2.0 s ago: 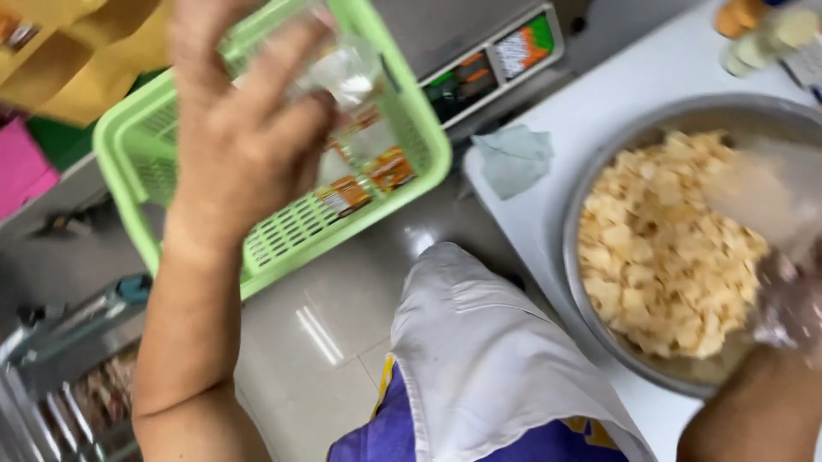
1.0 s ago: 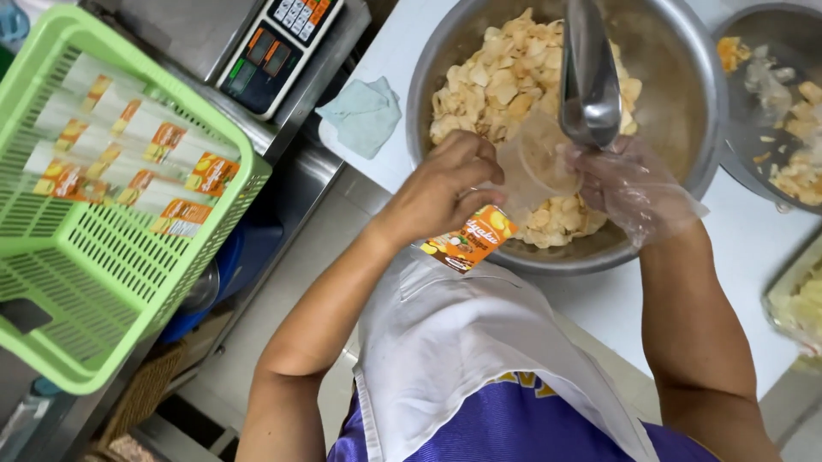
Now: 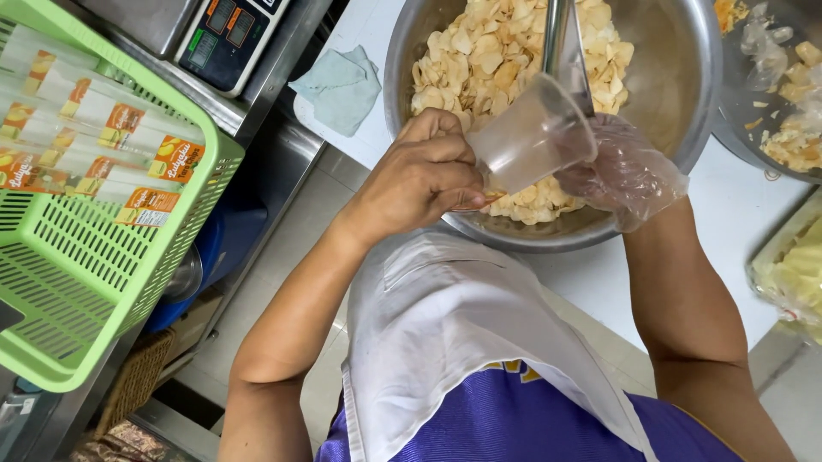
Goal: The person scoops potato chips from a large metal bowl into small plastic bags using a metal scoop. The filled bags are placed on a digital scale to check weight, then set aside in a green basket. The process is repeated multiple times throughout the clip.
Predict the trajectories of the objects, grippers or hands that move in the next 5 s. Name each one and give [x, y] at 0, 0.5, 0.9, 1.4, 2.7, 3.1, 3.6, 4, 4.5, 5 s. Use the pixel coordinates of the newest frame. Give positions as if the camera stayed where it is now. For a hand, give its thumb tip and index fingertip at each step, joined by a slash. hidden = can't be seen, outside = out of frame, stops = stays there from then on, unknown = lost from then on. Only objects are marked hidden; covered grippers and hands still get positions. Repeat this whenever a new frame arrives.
metal scoop: [565, 54] [565, 73] [531, 97] [653, 103] [622, 99] [609, 69] [612, 51] [652, 94] [603, 156] [542, 158]
clear plastic funnel cup: [533, 135] [523, 163] [500, 178] [449, 132] [475, 82] [515, 85] [535, 79] [514, 68] [480, 65] [460, 70]
clear chip bag with orange label: [482, 190] [463, 224] [465, 223] [441, 185] [462, 113] [471, 109] [482, 104] [490, 100] [461, 94] [442, 101]
left hand: [491, 200]/[479, 193] [493, 211]/[490, 204] [499, 215]/[485, 120] [467, 188]/[421, 81] [479, 135]/[455, 25] [511, 131]/[499, 27] [534, 126]/[515, 17] [517, 114]/[488, 12] [491, 105]/[443, 6] [474, 112]/[421, 18]
right hand: [568, 129]/[566, 150] [557, 155]/[569, 162] [525, 170]/[525, 175] [683, 101]/[700, 91] [674, 127]/[648, 107] [655, 63]/[652, 93] [681, 78]/[690, 26] [708, 86]/[710, 103] [642, 163]/[636, 160] [562, 163]/[551, 170]

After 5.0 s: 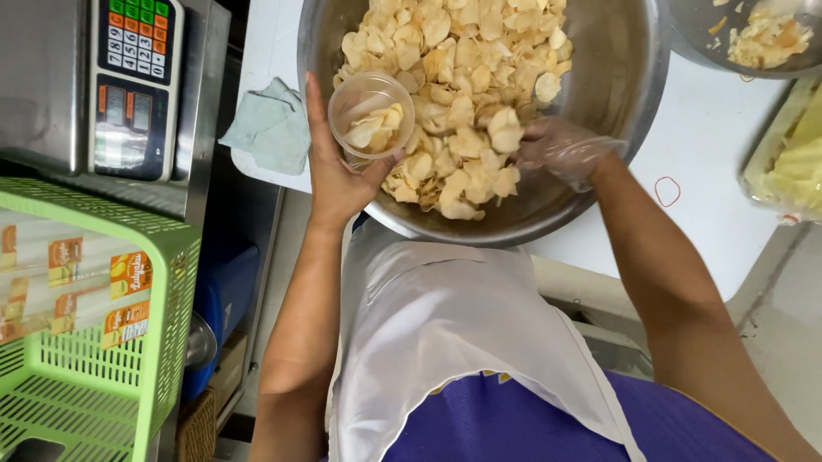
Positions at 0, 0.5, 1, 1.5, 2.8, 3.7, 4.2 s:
metal scoop: [495, 154] [498, 96] [513, 85] [577, 80] [522, 96] [558, 55] outside
clear plastic funnel cup: [371, 117] [461, 109] [443, 99] [385, 112] [444, 110] [465, 78] [455, 105]
clear chip bag with orange label: [365, 154] [368, 153] [371, 151] [374, 150] hidden hidden [428, 132]
left hand: [402, 152]/[309, 79] [463, 142]/[409, 50] [463, 130]/[373, 29] [417, 151]/[311, 72] [445, 141]/[389, 64] [481, 114]/[396, 11] [474, 137]/[393, 33]
right hand: [515, 157]/[508, 160] [580, 63]/[569, 39] [609, 52]/outside [618, 106]/[625, 79] [611, 90]/[570, 58] [653, 16]/outside [630, 51]/[658, 60]

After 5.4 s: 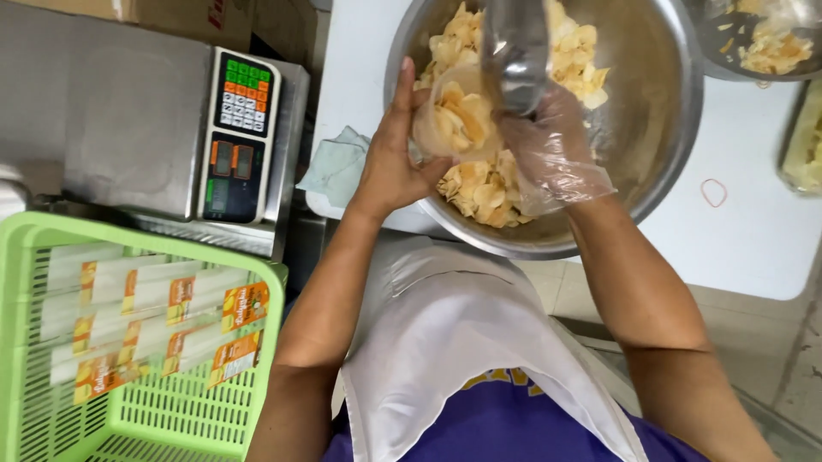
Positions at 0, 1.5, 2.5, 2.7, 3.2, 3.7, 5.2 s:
metal scoop: [516, 54] [519, 40] [596, 94] [602, 102] [580, 98] [554, 81] [659, 81]
clear plastic funnel cup: [459, 114] [463, 111] [532, 155] [531, 156] [511, 142] [489, 133] [602, 103]
clear chip bag with orange label: [434, 144] [407, 143] [389, 118] [389, 111] [92, 94] [95, 105] [222, 113]
left hand: [460, 155]/[403, 65] [435, 170]/[377, 92] [412, 148]/[352, 98] [405, 138]/[348, 83] [125, 100]/[40, 77] [123, 102]/[9, 92] [231, 110]/[197, 94]
right hand: [499, 111]/[500, 116] [513, 107]/[518, 116] [563, 149]/[568, 154] [561, 154]/[569, 156] [542, 154]/[547, 135] [518, 135]/[524, 135] [639, 113]/[657, 112]

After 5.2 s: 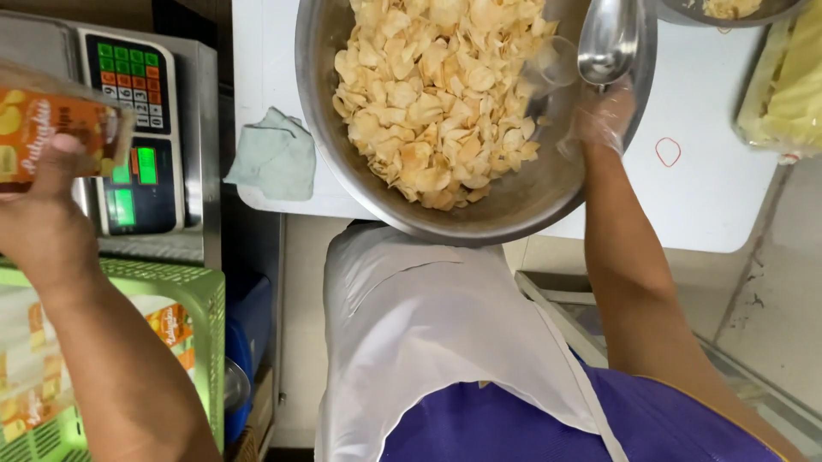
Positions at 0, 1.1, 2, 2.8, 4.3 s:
metal scoop: [608, 38] [485, 179] [609, 56] [480, 189] [535, 143]
clear chip bag with orange label: [62, 135] [332, 194] [445, 136] [406, 152] [404, 115]
left hand: [71, 130]/[20, 114] [370, 217]/[283, 190] [458, 174]/[399, 109] [426, 176]/[354, 127] [409, 157]/[362, 83]
right hand: [587, 77]/[606, 74] [519, 180]/[512, 173] [653, 64]/[676, 66] [510, 184]/[506, 177] [566, 156]/[566, 141]

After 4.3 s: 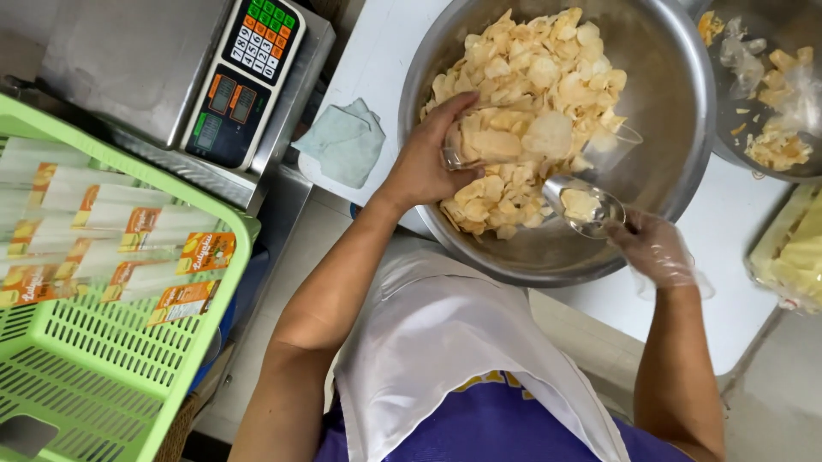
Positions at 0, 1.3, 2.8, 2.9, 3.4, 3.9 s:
metal scoop: [582, 205] [522, 100] [600, 110] [642, 107] [586, 123] [526, 153]
clear chip bag with orange label: [498, 136] [663, 174] [546, 163] [542, 155] [408, 211] outside
left hand: [485, 173]/[476, 98] [586, 237]/[606, 110] [498, 184]/[525, 113] [501, 186]/[518, 113] [458, 198]/[398, 122] outside
right hand: [608, 225]/[609, 213] [566, 196]/[574, 181] [543, 166]/[581, 140] [575, 160]/[613, 139] [568, 181]/[578, 188] [514, 183]/[510, 188]

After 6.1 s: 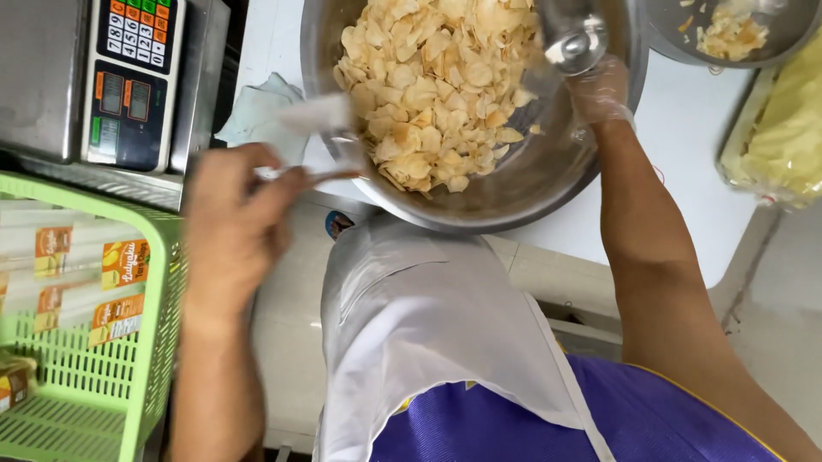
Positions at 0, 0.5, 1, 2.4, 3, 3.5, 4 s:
metal scoop: [572, 32] [621, 52] [520, 116] [569, 78] [485, 156] [511, 132] [532, 60]
clear plastic funnel cup: hidden [532, 52] [518, 149] [390, 96] [393, 97] [398, 94] [465, 102]
clear chip bag with orange label: [315, 128] [471, 161] [489, 183] [407, 157] [408, 154] [385, 130] hidden
left hand: [277, 186]/[300, 171] [444, 165]/[456, 159] [489, 146]/[485, 121] [406, 147]/[328, 73] [409, 147]/[335, 73] [417, 148]/[343, 58] [473, 146]/[436, 58]
right hand: [571, 68]/[577, 72] [633, 101]/[581, 95] [547, 139]/[522, 122] [589, 88]/[606, 65] [505, 163]/[502, 159] [534, 147]/[543, 151] [577, 69]/[600, 21]

